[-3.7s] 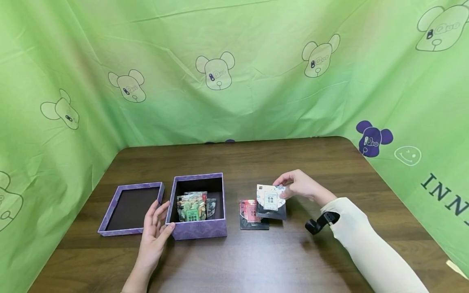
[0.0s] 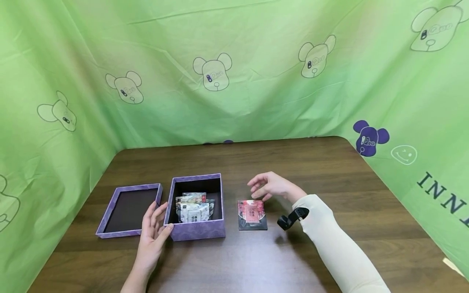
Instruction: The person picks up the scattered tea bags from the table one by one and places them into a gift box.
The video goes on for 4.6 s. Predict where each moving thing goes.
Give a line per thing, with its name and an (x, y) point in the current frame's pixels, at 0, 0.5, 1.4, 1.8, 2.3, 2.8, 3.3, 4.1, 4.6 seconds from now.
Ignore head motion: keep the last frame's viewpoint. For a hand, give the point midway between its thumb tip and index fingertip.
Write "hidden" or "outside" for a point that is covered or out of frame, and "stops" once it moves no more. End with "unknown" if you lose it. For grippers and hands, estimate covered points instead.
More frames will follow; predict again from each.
pink and black tea bag: (252, 215) (252, 215) (251, 214) (250, 209) (251, 204) (251, 198) (247, 188) (221, 182) hidden
right hand: (263, 192) (268, 202) (272, 205) (274, 201) (275, 196) (275, 188) (270, 177) (244, 171) unknown

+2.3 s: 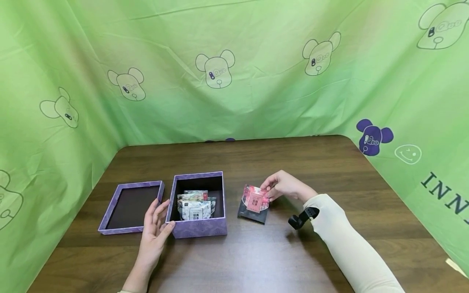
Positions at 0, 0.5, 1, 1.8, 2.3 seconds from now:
pink and black tea bag: (254, 203) (255, 197) (250, 187) (225, 180) hidden
right hand: (277, 194) (277, 186) (273, 176) (247, 169) unknown

